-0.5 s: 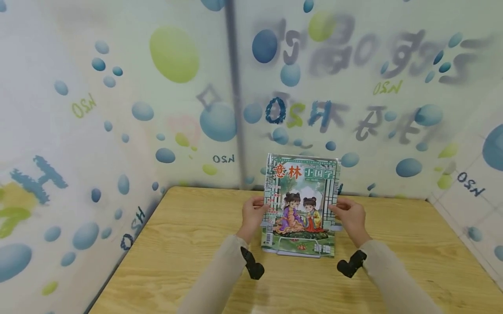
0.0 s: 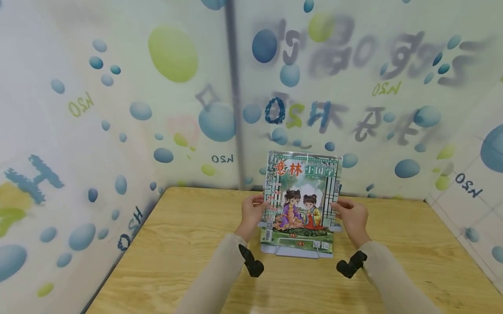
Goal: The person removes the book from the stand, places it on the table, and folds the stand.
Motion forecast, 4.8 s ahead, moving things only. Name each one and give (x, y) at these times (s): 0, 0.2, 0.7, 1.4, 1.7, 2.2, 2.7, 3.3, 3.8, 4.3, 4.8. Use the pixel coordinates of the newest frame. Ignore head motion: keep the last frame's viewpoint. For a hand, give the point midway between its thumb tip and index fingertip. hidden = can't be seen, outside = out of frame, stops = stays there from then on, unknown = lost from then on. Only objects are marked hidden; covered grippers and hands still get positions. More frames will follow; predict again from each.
green illustrated magazine: (302, 200) (301, 197) (298, 185) (308, 170) (321, 171) (343, 185) (363, 205) (384, 234) (395, 250) (399, 264) (399, 273)
left hand: (262, 200) (262, 197) (259, 189) (264, 175) (275, 176) (297, 187) (315, 204) (334, 227) (347, 242) (350, 253) (350, 260)
right hand: (330, 201) (330, 197) (330, 186) (342, 173) (356, 175) (381, 183) (402, 198) (418, 225) (430, 241) (432, 253) (430, 261)

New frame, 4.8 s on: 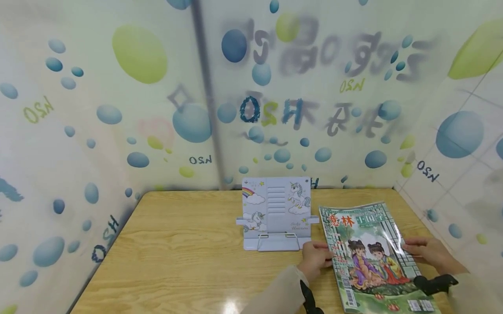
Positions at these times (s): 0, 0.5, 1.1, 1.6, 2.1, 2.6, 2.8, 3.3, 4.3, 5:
green illustrated magazine: (371, 256) (370, 257) (370, 258) (369, 259) (358, 255) stops
lavender unicorn book stand: (277, 214) (277, 214) (277, 214) (277, 214) (277, 214) (277, 214) (277, 214) (277, 214) (275, 216) (269, 222)
left hand: (328, 250) (330, 251) (329, 255) (326, 254) (317, 239) (287, 216) (270, 209) (238, 199) (239, 201) (233, 215)
right hand: (399, 243) (396, 248) (393, 249) (398, 243) (374, 216) (323, 199) (314, 197) (307, 195) (303, 197) (293, 194)

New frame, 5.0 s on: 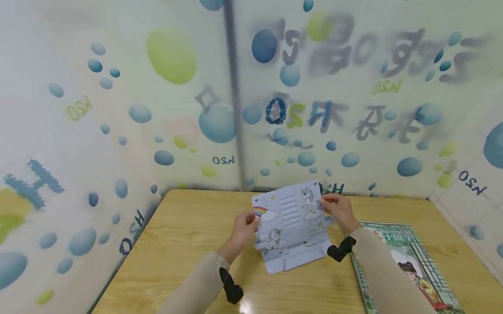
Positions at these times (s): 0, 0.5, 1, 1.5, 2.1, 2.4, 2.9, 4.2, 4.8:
left hand: (255, 217) (252, 223) (256, 231) (256, 231) (256, 230) (256, 231) (257, 232) (272, 245) (284, 249)
right hand: (317, 199) (307, 194) (300, 190) (307, 201) (303, 238) (298, 240) (297, 240) (303, 239) (306, 236)

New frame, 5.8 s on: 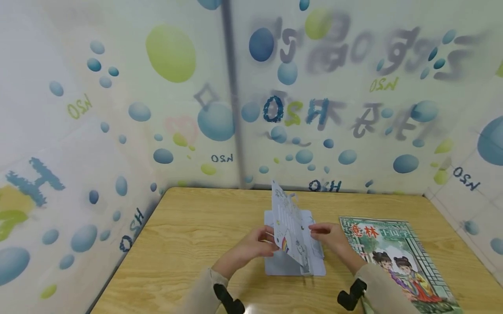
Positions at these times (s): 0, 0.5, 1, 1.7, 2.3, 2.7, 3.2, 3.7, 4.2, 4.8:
lavender unicorn book stand: (292, 233) (290, 232) (290, 230) (302, 236) (312, 235) stops
left hand: (274, 241) (263, 203) (268, 203) (297, 200) (302, 206) (275, 230) (281, 237) (287, 241) (287, 244) (287, 246)
right hand: (307, 231) (294, 245) (285, 252) (304, 248) (318, 246) stops

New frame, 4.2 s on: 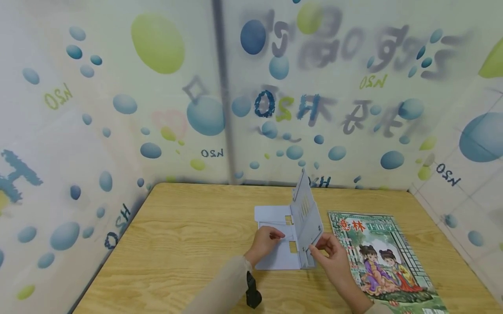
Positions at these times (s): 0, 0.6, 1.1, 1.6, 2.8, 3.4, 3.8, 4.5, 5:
lavender unicorn book stand: (299, 229) (299, 228) (299, 228) (296, 230) (279, 225) (274, 224) (272, 228) (272, 232) (272, 234)
left hand: (277, 239) (277, 241) (280, 231) (289, 201) (258, 207) (243, 215) (235, 224) (233, 241) (233, 244)
right hand: (308, 242) (307, 242) (307, 242) (301, 244) (274, 247) (263, 251) (256, 254) (252, 262) (251, 264)

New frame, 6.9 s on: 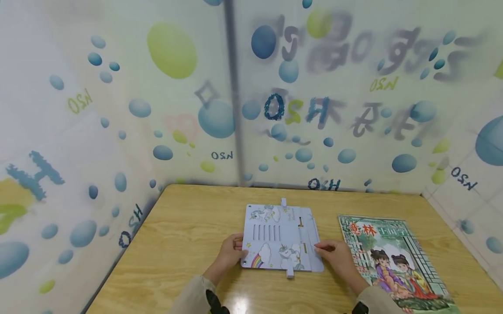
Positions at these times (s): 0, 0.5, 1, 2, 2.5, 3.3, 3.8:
left hand: (242, 245) (242, 244) (242, 245) (242, 244) (250, 215) (275, 198) unknown
right hand: (311, 248) (310, 249) (307, 250) (307, 252) (293, 271) (284, 273) unknown

